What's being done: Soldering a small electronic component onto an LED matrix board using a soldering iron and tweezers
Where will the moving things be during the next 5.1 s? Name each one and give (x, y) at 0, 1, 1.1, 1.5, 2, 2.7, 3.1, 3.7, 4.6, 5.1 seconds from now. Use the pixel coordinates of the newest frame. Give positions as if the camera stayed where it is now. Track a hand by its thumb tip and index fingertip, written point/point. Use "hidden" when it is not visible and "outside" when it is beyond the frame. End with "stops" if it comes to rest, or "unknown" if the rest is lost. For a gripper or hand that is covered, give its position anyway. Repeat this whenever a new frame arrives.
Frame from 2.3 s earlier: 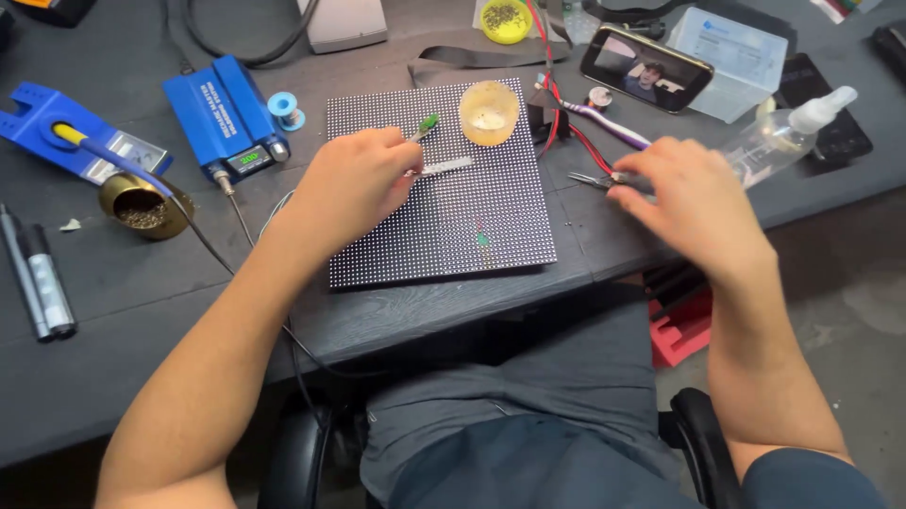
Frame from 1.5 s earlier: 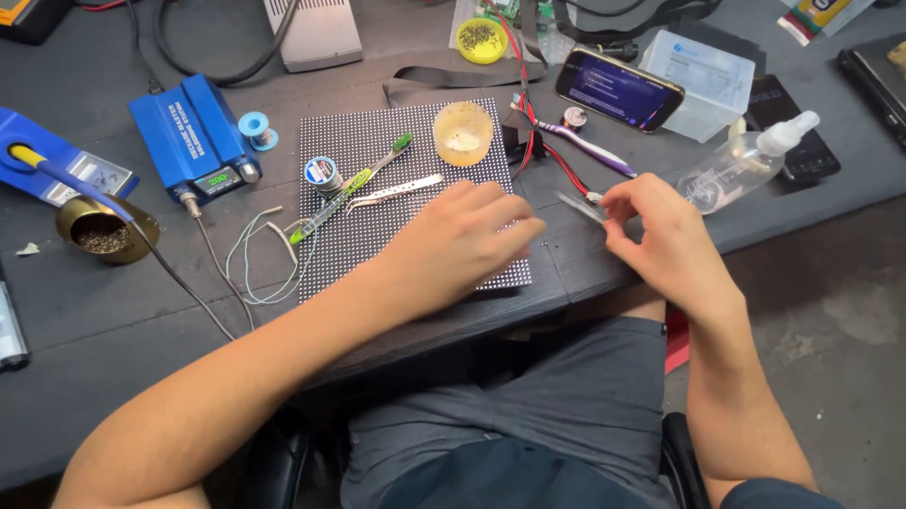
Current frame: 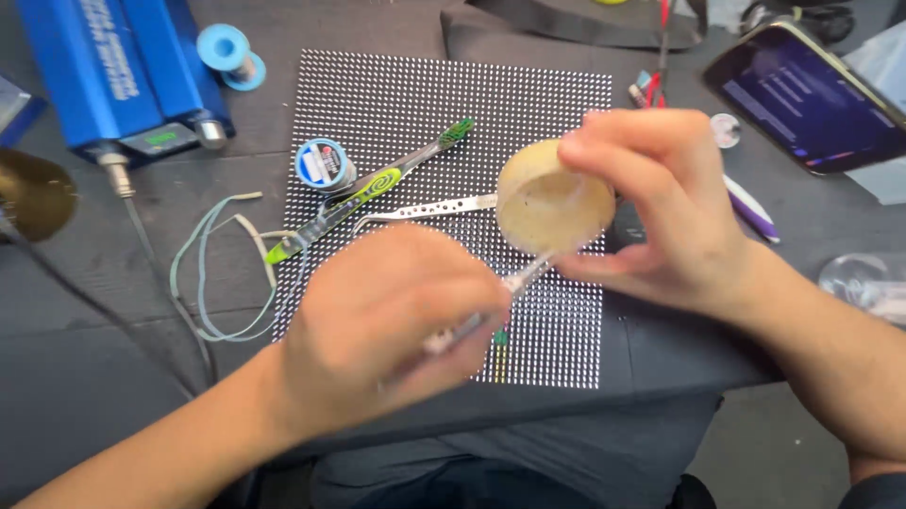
straight metal tweezers: (481, 312) (533, 279) (526, 271) (464, 251) (462, 276) (498, 266) (500, 265) (503, 267) (431, 291) (420, 312)
round yellowish flux container: (555, 198) (545, 207) (542, 209) (542, 209) (533, 217) (522, 236) (523, 236) (521, 234) (534, 199) (550, 179)
left hand: (493, 319)/(501, 302) (519, 311)/(526, 286) (512, 298)/(518, 283) (479, 254)/(463, 244) (481, 272)/(477, 258) (481, 271)/(480, 284) (479, 277)/(484, 281) (486, 276)/(487, 283) (463, 280)/(440, 268) (445, 293)/(435, 293)
right hand: (543, 247)/(576, 145) (588, 265)/(556, 237) (616, 240)/(596, 218) (651, 63)/(670, 9) (525, 255)/(549, 143) (553, 269)/(533, 206) (549, 272)/(532, 209) (557, 273)/(535, 208) (532, 243)/(548, 147) unknown

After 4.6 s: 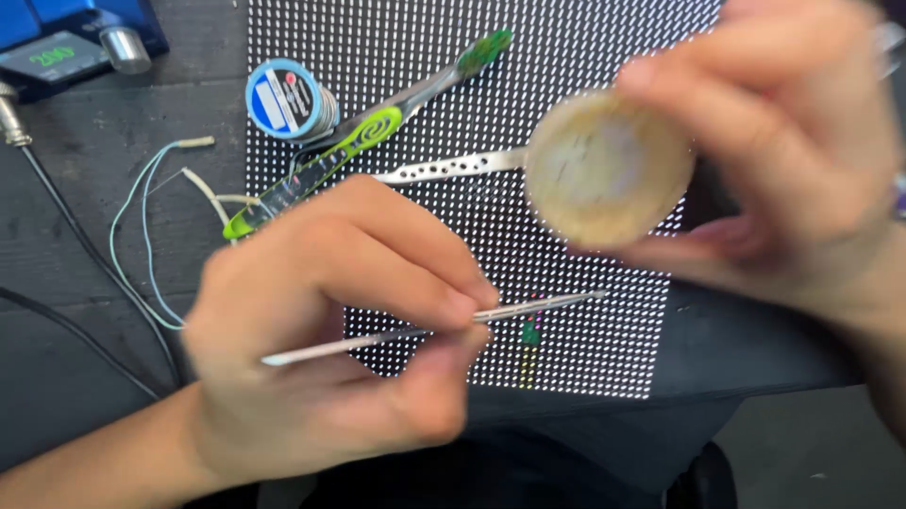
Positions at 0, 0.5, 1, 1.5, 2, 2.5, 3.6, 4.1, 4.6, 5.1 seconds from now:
straight metal tweezers: (439, 328) (414, 369) (468, 361) (479, 357) (480, 351) (408, 366) (455, 219) (442, 218) stops
round yellowish flux container: (609, 170) (630, 127) (645, 96) stops
left hand: (493, 317)/(456, 311) (460, 319)/(446, 315) (456, 305)/(441, 313) (447, 302)/(442, 315) (441, 305)/(434, 317) (434, 295)/(422, 293) (409, 289)/(376, 300) unknown

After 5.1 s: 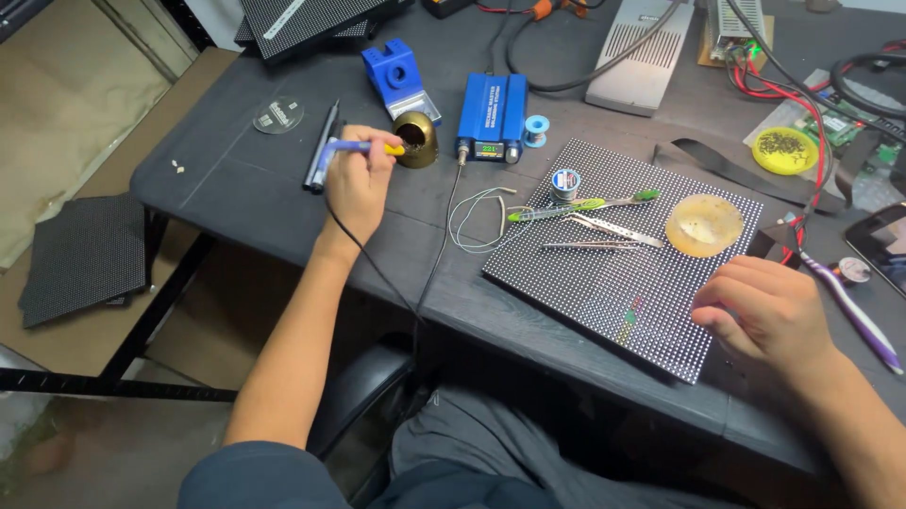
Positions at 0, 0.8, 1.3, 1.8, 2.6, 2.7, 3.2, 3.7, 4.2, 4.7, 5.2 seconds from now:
blue and yellow soldering iron: (371, 147) (380, 148) (355, 213) (568, 179) (674, 236) (681, 233) (662, 228) (621, 236) (611, 273) (599, 285) (594, 292)
blue solder wire spool with label: (565, 184) (565, 184) (601, 197) (651, 216) (717, 331) (713, 337) (706, 341) (699, 345) stops
left hand: (375, 141)/(392, 144) (380, 142)/(401, 146) (359, 215)/(371, 198) (600, 217)/(602, 178) (697, 267)/(696, 252) (703, 265)/(702, 253) (665, 249)/(676, 238) (597, 252)/(599, 234) (597, 283)/(611, 283) (588, 295)/(605, 297) (585, 303)/(601, 306)
right hand: (698, 316)/(705, 313) (652, 296)/(675, 273) (553, 196)/(527, 188) (640, 214)/(644, 187) (731, 272)/(711, 270) (729, 276)/(717, 275) (722, 301)/(705, 286) (688, 311)/(681, 311) (676, 315)/(669, 307) (668, 313)/(662, 305) (669, 324)/(659, 310)

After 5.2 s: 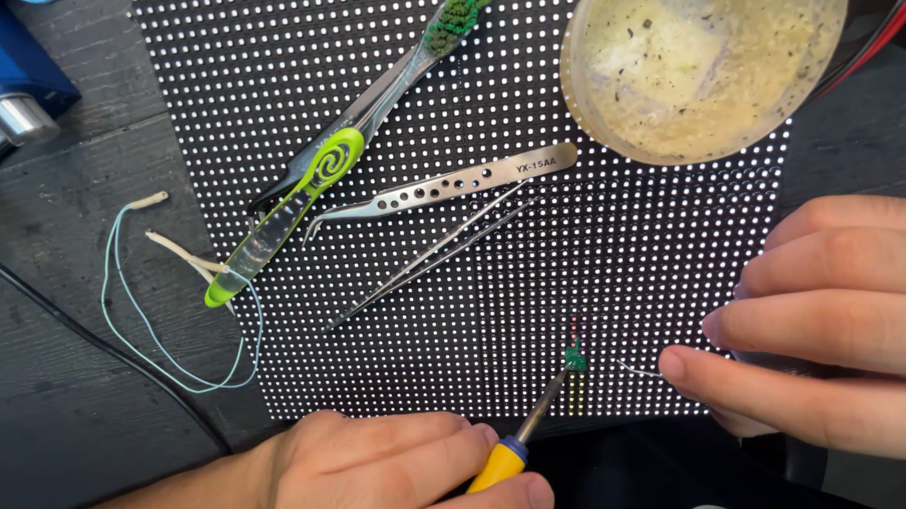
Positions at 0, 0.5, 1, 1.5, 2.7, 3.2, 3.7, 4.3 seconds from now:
blue and yellow soldering iron: (498, 467) (503, 461) (506, 457) (502, 458) (503, 459) (420, 503) outside outside
blue solder wire spool with label: (772, 361) (772, 364) (773, 362) (775, 362) (767, 364) (734, 353) (766, 371) (781, 368)
left hand: (492, 472)/(534, 490) (495, 470)/(538, 484) (501, 476)/(541, 481) (499, 466)/(539, 480) (495, 470)/(540, 481) outside/(465, 490) outside outside
right hand: (707, 413)/(666, 365) (705, 411)/(665, 369) (702, 415)/(665, 367) (708, 415)/(667, 363) (704, 410)/(662, 369) (704, 350)/(664, 387) (709, 380)/(687, 403) (708, 386)/(697, 403)

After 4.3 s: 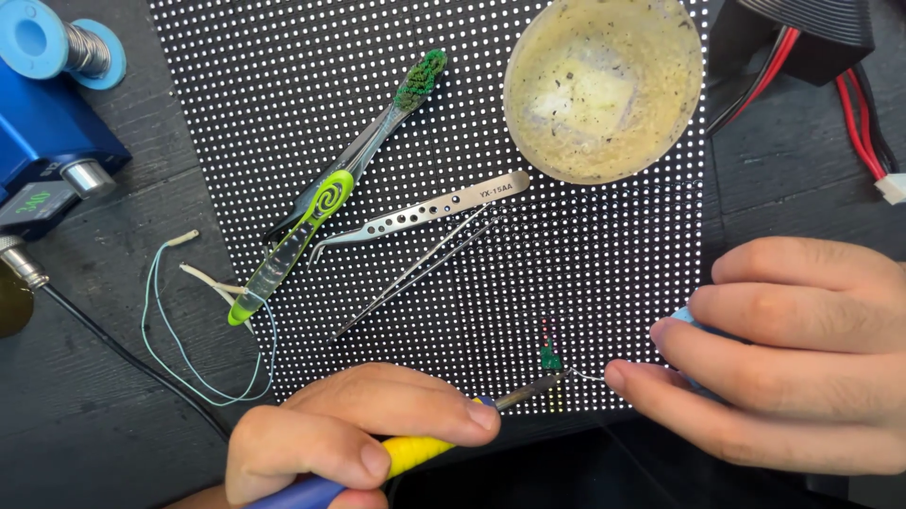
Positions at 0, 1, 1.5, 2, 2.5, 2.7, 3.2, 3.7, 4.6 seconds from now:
blue and yellow soldering iron: (389, 460) (389, 462) outside (356, 489) (396, 473) (400, 473) (406, 467) stops
blue solder wire spool with label: (687, 332) (693, 335) (694, 334) (696, 333) (713, 323) stops
left hand: (354, 497)/(362, 472) (352, 506)/(361, 473) outside outside/(351, 487) (391, 498)/(388, 470) (396, 495)/(393, 469) (401, 493)/(398, 464) stops
right hand: (634, 354)/(624, 367) (639, 361)/(625, 372) (661, 357)/(605, 366) (659, 378)/(643, 383) (680, 374)/(657, 380) (678, 369)/(662, 379) (673, 370)/(661, 375) (671, 365)/(661, 375) (666, 361)/(661, 374)

